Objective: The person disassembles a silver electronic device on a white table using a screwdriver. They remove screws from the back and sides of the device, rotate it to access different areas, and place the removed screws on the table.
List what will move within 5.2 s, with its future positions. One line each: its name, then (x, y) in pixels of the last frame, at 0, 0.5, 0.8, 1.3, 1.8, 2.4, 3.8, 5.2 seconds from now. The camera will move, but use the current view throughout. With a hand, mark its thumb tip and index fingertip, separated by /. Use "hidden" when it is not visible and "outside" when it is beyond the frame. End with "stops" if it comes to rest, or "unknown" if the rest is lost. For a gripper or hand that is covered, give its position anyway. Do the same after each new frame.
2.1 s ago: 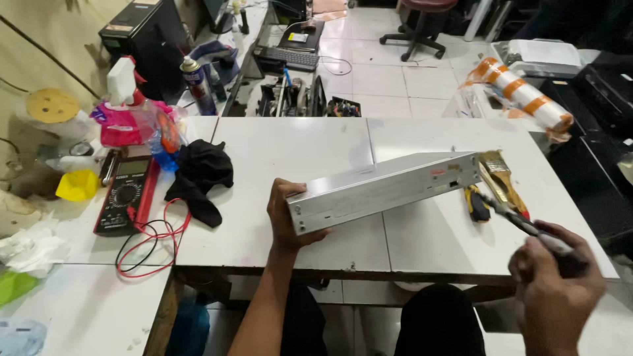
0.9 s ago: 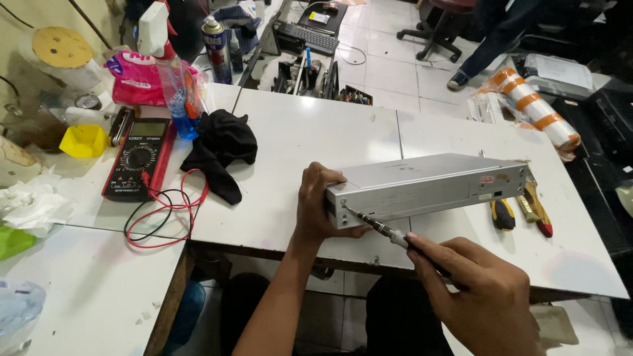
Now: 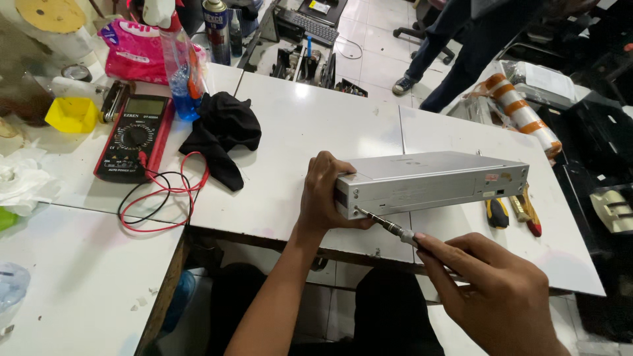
silver rectangular electronic device: (433, 183) (433, 184) (434, 185) (436, 187) (435, 187) (435, 187) (441, 187) (461, 182)
black and gray precision screwdriver: (415, 241) (411, 243) (408, 247) (413, 247) (412, 246) (412, 248) (441, 256) (554, 106)
left hand: (378, 217)/(350, 174) (378, 218)/(351, 174) (384, 219)/(353, 178) (385, 218)/(352, 182) (386, 221)/(354, 184) (389, 222)/(356, 185) (395, 219)/(366, 196) (439, 228)/(400, 194)
right hand: (425, 251)/(417, 233) (424, 257)/(407, 243) (438, 274)/(396, 240) (419, 259)/(419, 250) (416, 263)/(405, 246) (446, 259)/(405, 242) (453, 270)/(437, 248) (621, 45)/(540, 108)

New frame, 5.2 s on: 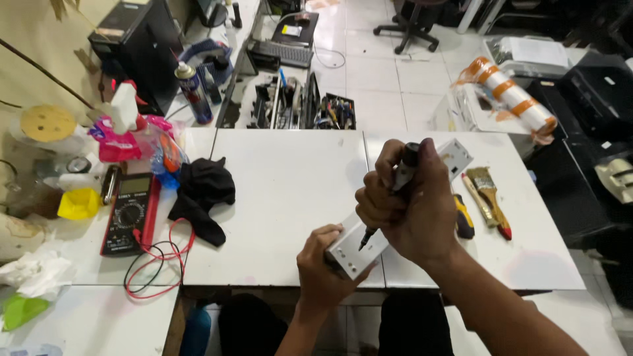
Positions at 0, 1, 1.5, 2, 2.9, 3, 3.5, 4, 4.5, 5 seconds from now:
silver rectangular electronic device: (391, 220) (384, 200) (383, 192) (383, 188) (391, 198) (394, 202) (393, 214) (403, 205) stops
black and gray precision screwdriver: (396, 188) (426, 181) (492, 203) (490, 196) (513, 198) (540, 190) (397, 182) (345, 181) (330, 186) (321, 191)
left hand: (377, 264)/(340, 239) (363, 250)/(331, 225) (327, 221)/(313, 187) (330, 203)/(300, 153) (340, 218)/(313, 190) (343, 222)/(314, 195) (357, 240)/(320, 218) (357, 239)/(323, 216) (355, 240)/(322, 222) (354, 247)/(318, 215)
right hand: (427, 142)/(392, 186) (398, 156)/(394, 167) (454, 203)/(472, 159) (455, 203)/(470, 167) (472, 197)/(479, 161) (506, 176)/(508, 158) (439, 128)/(394, 179) (385, 136)/(344, 182) (359, 142)/(332, 190) (331, 153)/(318, 202)

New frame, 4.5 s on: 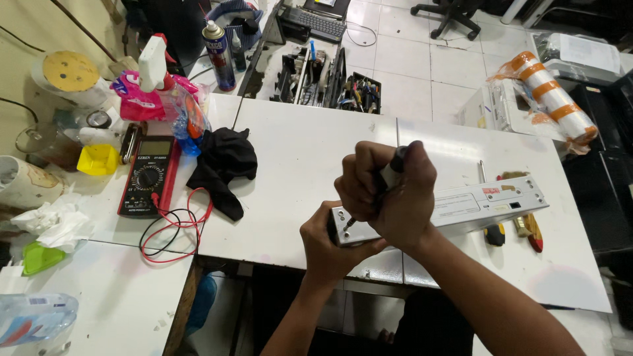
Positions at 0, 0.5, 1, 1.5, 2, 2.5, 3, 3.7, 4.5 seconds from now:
silver rectangular electronic device: (443, 210) (444, 212) (441, 238) (448, 227) (425, 228) (419, 226) (420, 226) (389, 226) (405, 226)
black and gray precision screwdriver: (382, 183) (374, 188) (375, 203) (383, 196) (394, 205) (394, 206) (392, 201) (365, 205) (376, 196)
left hand: (387, 239)/(353, 215) (387, 247)/(351, 208) (362, 236)/(376, 244) (367, 224)/(362, 231) (398, 252)/(354, 206) (397, 245)/(358, 210) (397, 244)/(358, 209) (394, 240)/(355, 205) (375, 219)/(360, 210)
right hand: (429, 139)/(380, 186) (399, 148)/(364, 198) (385, 161)/(343, 169) (377, 182)/(384, 184) (395, 214)/(385, 213) (398, 212)/(386, 212) (397, 209)/(384, 206) (380, 198)/(410, 217) (369, 203)/(426, 199)

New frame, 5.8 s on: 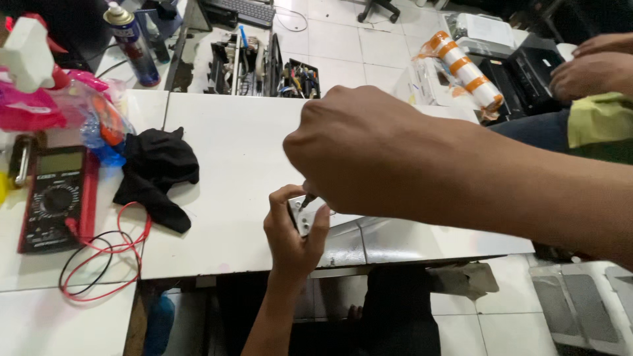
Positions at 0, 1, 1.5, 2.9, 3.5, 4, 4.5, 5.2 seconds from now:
silver rectangular electronic device: (346, 218) (360, 214) (351, 218) (383, 202) (349, 218) (372, 211) (357, 225) (341, 233)
black and gray precision screwdriver: (310, 197) (324, 196) (316, 203) (608, 194) (583, 176) (549, 171) (587, 174) (542, 156)
left hand: (323, 208)/(303, 195) (336, 209)/(307, 193) (336, 213)/(307, 194) (300, 208)/(304, 196) (263, 215)/(270, 200) (329, 227)/(311, 171) (415, 246)/(384, 215) (400, 249)/(375, 220)
right hand: (322, 180)/(351, 175) (352, 168)/(362, 189) (348, 180)/(358, 199) outside (605, 143)/(587, 173) (554, 139)/(541, 163) outside/(571, 188) (619, 132)/(533, 169)

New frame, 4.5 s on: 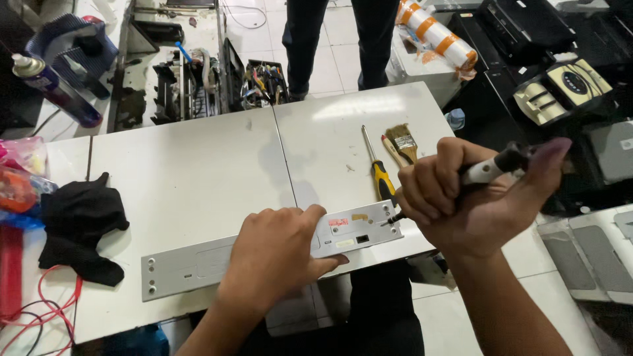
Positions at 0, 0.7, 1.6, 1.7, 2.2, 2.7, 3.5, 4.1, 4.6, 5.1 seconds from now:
silver rectangular electronic device: (277, 251) (261, 264) (260, 260) (266, 258) (245, 255) (245, 265) (257, 267) (256, 269) (256, 267) (257, 263)
black and gray precision screwdriver: (463, 180) (413, 163) (446, 213) (469, 211) (610, 235) (558, 232) (474, 219) (471, 212) (441, 191) (421, 192)
left hand: (346, 262)/(307, 234) (329, 269)/(301, 239) (336, 264)/(303, 238) (342, 263)/(315, 230) (327, 250)/(306, 230) (332, 258)/(303, 234) (330, 267)/(303, 239) (333, 263)/(303, 244) stops
right hand: (562, 149)/(457, 195) (479, 126)/(414, 176) (520, 141)/(483, 191) (541, 132)/(504, 184) outside/(538, 272) outside (486, 213)/(477, 227) (488, 214)/(479, 219) (415, 186)/(438, 198) (403, 158)/(405, 199)

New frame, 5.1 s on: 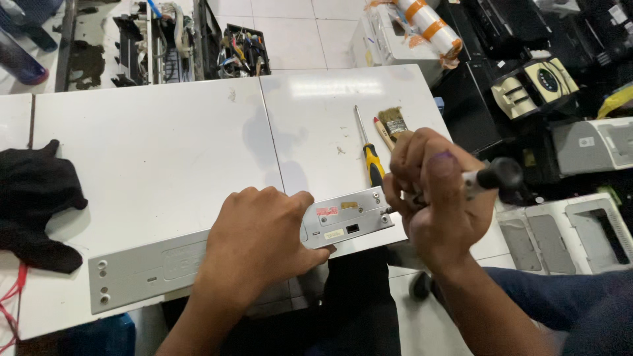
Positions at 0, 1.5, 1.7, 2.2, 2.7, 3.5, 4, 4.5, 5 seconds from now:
silver rectangular electronic device: (242, 251) (245, 230) (243, 228) (229, 223) (242, 213) (254, 189) (259, 205) (259, 209) (252, 241)
black and gray precision screwdriver: (450, 188) (454, 155) (447, 158) (455, 176) (437, 170) (417, 126) (396, 133) (421, 140) (498, 197)
left hand: (328, 250)/(293, 222) (321, 233)/(281, 210) (319, 226)/(279, 203) (315, 221)/(284, 187) (284, 225)/(296, 184) (299, 197)/(305, 157) (303, 211)/(306, 175) (301, 212)/(307, 175) (311, 244)/(304, 206)
right hand: (436, 149)/(426, 193) (484, 128)/(467, 122) (488, 128)/(484, 132) (489, 178)/(465, 159) (445, 171)/(430, 190) (437, 118)/(438, 141) (438, 141)/(444, 156) (460, 144)/(449, 148) (519, 213)/(485, 191)

